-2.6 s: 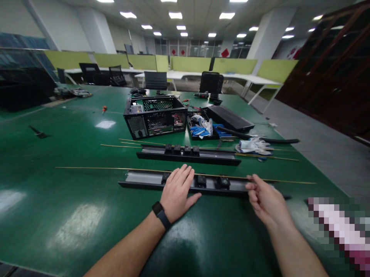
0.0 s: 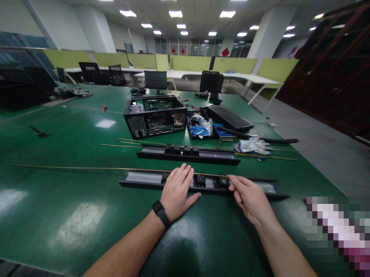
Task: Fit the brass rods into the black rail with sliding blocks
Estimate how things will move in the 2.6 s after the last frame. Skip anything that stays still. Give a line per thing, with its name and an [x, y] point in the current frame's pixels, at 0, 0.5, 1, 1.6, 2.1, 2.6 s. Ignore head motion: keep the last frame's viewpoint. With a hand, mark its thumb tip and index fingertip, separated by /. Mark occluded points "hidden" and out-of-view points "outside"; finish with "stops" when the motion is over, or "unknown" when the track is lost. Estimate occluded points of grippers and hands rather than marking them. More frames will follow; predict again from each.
long thin brass rod: [116, 168] [132, 169] [143, 170] [164, 171] [189, 174] [203, 175]
right hand: [230, 176]/[229, 178] [244, 176]/[249, 180] [256, 177]/[256, 180] [263, 176]/[262, 178] stops

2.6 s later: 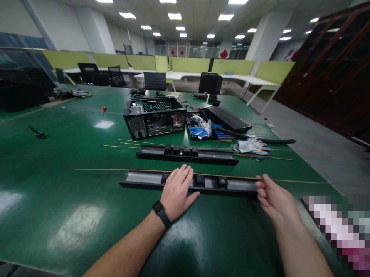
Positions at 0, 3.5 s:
long thin brass rod: [202, 175] [250, 178]
right hand: [260, 174]/[259, 177] [274, 175]/[278, 181]

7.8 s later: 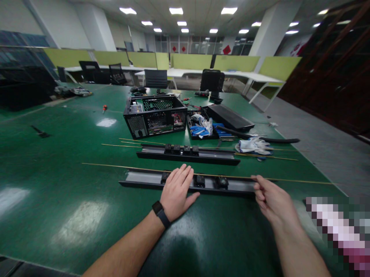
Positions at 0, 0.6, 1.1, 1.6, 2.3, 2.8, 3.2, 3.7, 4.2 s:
long thin brass rod: [208, 175] [195, 174] [175, 172] [163, 171] [133, 168] [133, 169] [129, 169] [123, 169] [117, 169]
right hand: [257, 175]/[254, 177] [253, 175]/[250, 176] [263, 176]/[261, 177] [255, 174]/[253, 177] [253, 175]/[254, 179] [250, 175]/[249, 178] [248, 175]/[251, 182] [245, 174]/[245, 179] [237, 175]/[237, 180]

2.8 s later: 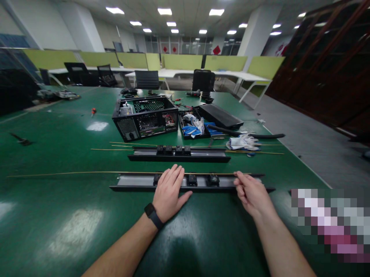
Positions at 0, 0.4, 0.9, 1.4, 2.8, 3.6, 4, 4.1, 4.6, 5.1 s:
long thin brass rod: [123, 172] [118, 173] [112, 173] [104, 174] [121, 174] [160, 173] [179, 173] [186, 173] [195, 173] [205, 174]
right hand: [237, 171]/[237, 174] [235, 171]/[239, 178] [232, 171]/[233, 175] [225, 171]/[226, 177] [237, 170]/[237, 175] [257, 170]/[255, 173] stops

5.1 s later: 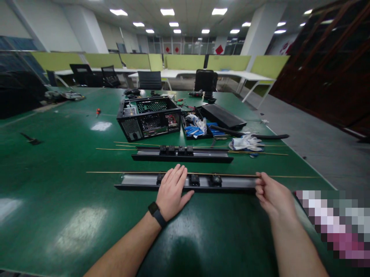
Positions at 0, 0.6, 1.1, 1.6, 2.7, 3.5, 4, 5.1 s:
long thin brass rod: [208, 174] [221, 174] [228, 175] [235, 175] [233, 175] [216, 175] hidden [153, 172]
right hand: [259, 171]/[257, 174] [256, 172]/[254, 174] [262, 171]/[261, 174] [257, 171]/[257, 175] [251, 172]/[255, 178] [250, 171]/[249, 175] unknown

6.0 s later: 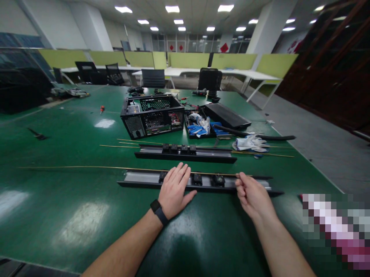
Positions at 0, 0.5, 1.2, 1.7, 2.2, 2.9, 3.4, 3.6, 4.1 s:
long thin brass rod: [133, 169] [118, 170] [117, 170] [117, 170] [122, 170] [123, 170] [124, 170] [132, 170] [126, 169]
right hand: [237, 171]/[237, 176] [231, 173]/[232, 177] [229, 172]/[229, 178] [229, 172]/[232, 178] [233, 172]/[236, 178] [230, 173]/[230, 176] [231, 172]/[229, 176] [231, 172]/[231, 176] [229, 173]/[228, 177]

